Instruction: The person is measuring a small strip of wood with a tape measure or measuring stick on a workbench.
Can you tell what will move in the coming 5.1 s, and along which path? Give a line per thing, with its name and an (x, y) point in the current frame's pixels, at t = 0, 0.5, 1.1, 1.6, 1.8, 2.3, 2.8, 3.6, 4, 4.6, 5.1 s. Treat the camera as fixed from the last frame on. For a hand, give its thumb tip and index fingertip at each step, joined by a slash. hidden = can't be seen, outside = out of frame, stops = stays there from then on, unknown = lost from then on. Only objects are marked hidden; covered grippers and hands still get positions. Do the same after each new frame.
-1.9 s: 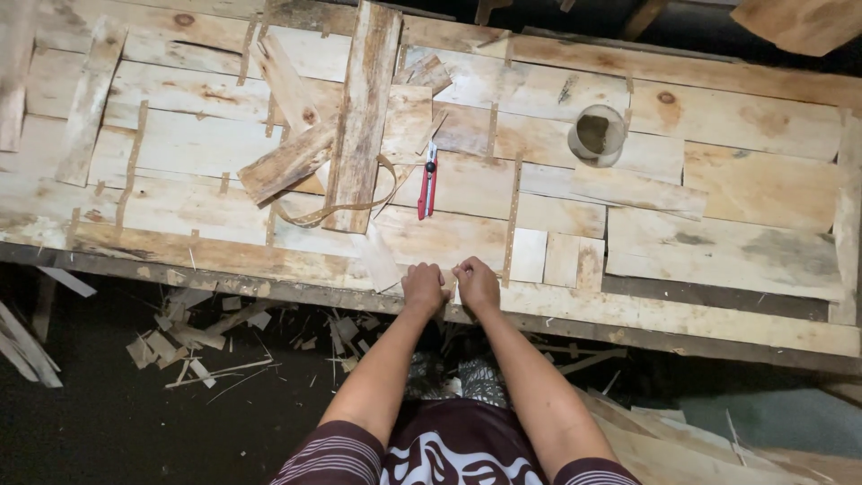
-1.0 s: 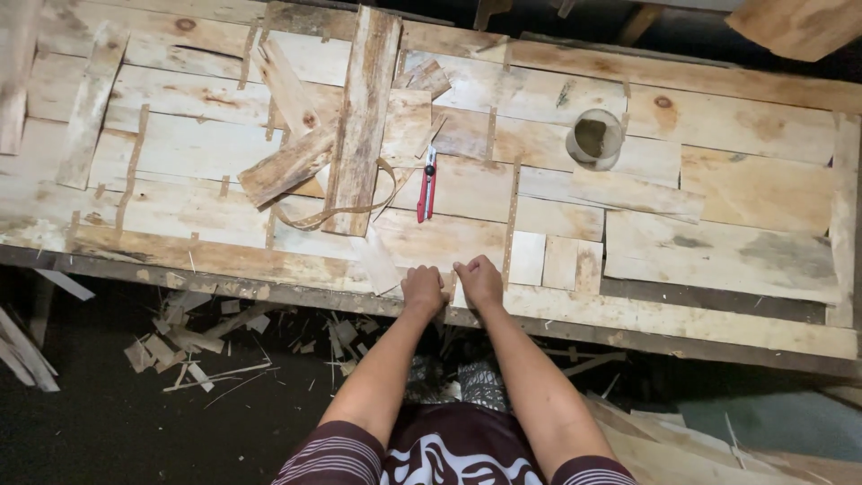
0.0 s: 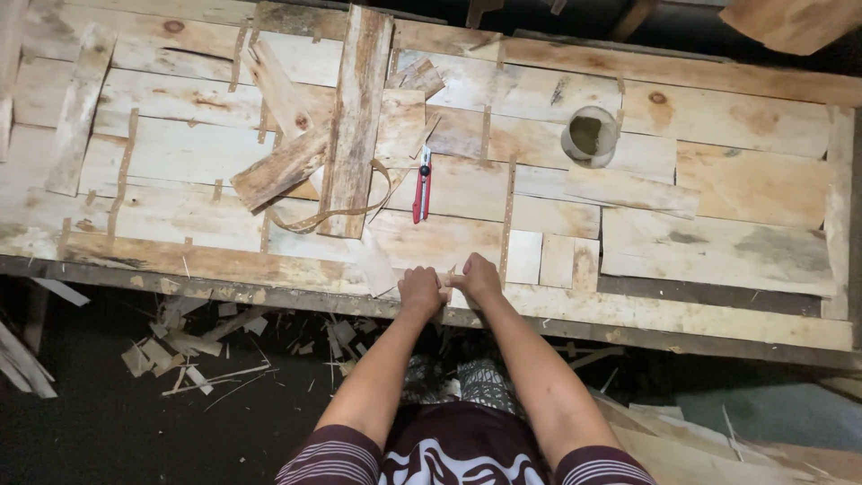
right hand: (445, 284)/(470, 273) (443, 283)/(469, 269) (446, 278)/(468, 273) (445, 271)/(464, 279) (444, 271)/(463, 281) (453, 260)/(466, 271) (444, 294)/(464, 284) (448, 302)/(460, 281) (457, 306)/(462, 283) (451, 297)/(464, 283) (449, 294)/(462, 286)

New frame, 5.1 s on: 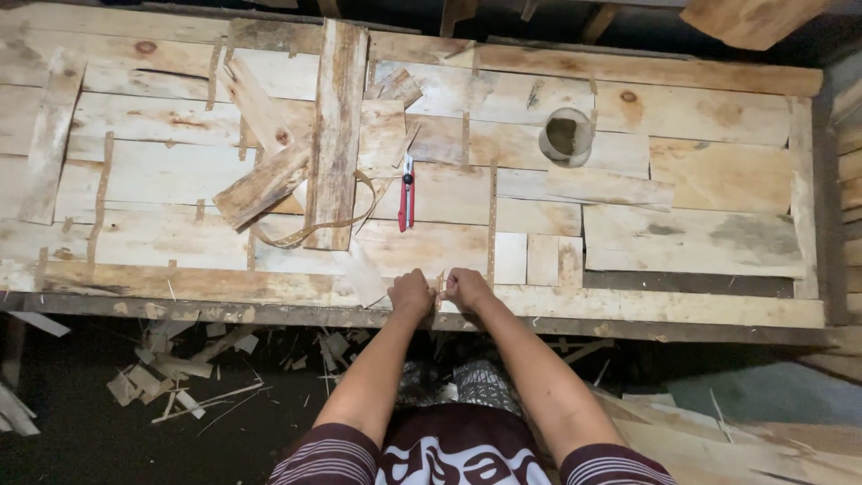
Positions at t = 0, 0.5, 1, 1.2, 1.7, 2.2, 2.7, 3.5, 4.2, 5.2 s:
long curled brown tape strip: (327, 225) (327, 225) (327, 225) (327, 225) (327, 225) (327, 225) (327, 225) (343, 242) (428, 232) (421, 230)
left hand: (434, 294)/(422, 286) (436, 295)/(421, 288) (432, 297)/(421, 291) (431, 295)/(421, 291) (425, 289)/(421, 291) (421, 290)/(422, 286) (393, 266)/(387, 250) (401, 244)/(404, 229) (488, 241)/(493, 227) (510, 268)/(516, 262)
right hand: (440, 297)/(453, 289) (435, 285)/(453, 288) (434, 278)/(451, 289) (438, 277)/(450, 286) (445, 285)/(444, 286) (448, 288)/(445, 293) (436, 270)/(433, 272) (422, 264)/(420, 265) (507, 260)/(502, 261) (538, 264)/(531, 255)

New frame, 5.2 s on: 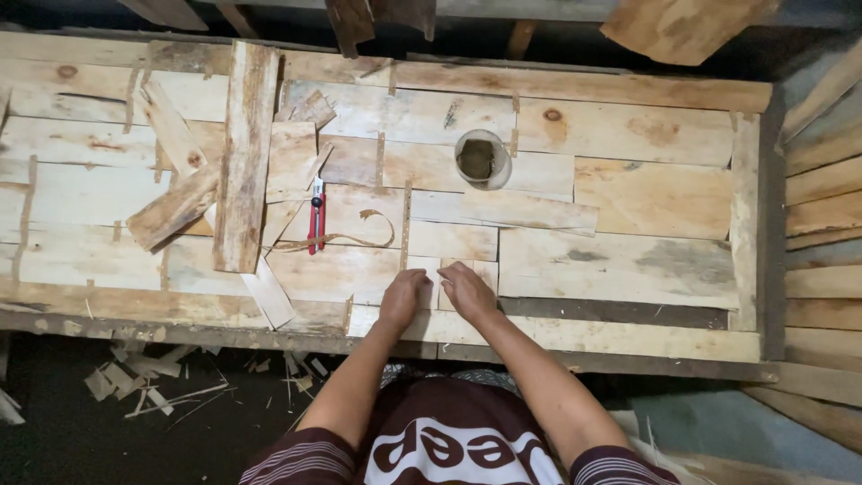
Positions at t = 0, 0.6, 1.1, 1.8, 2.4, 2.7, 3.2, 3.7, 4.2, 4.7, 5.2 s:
long curled brown tape strip: (345, 238) (345, 238) (339, 251) (343, 257) (357, 247) stops
left hand: (417, 286)/(427, 278) (380, 264)/(376, 252) (372, 265)/(373, 258) (373, 264)/(373, 261) (373, 261)/(372, 258) (373, 261)/(373, 258) (374, 264)/(377, 257) (386, 258)/(386, 253) (397, 254)/(398, 253) (394, 257)/(394, 255) (396, 261)/(402, 247)
right hand: (443, 283)/(439, 273) (422, 291)/(424, 286) (383, 267)/(383, 250) (380, 260)/(387, 263) (387, 254)/(389, 261) (387, 254)/(391, 260) (389, 252)/(391, 258) (400, 250)/(398, 251) (407, 245)/(394, 245) (425, 235)/(404, 241) (412, 245)/(405, 245)

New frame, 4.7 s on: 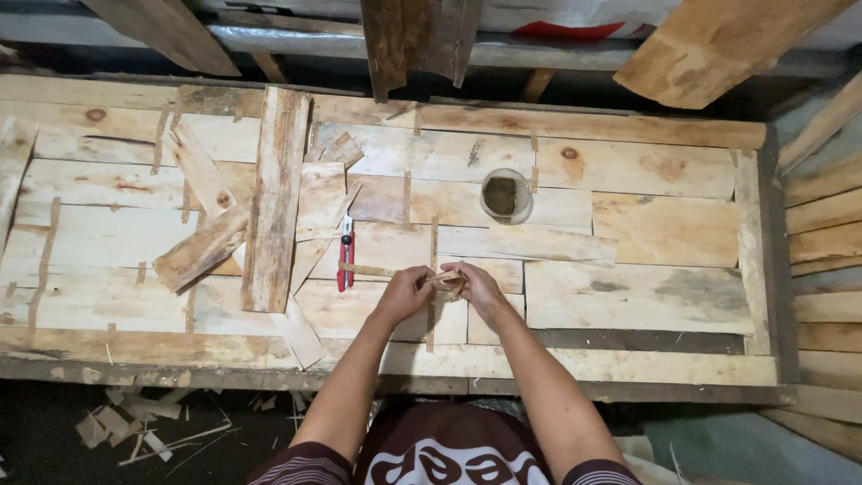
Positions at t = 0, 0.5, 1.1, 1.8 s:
right hand: (463, 262)/(441, 269) (449, 272)/(441, 272) (446, 275)/(439, 273) (442, 287)/(443, 284)

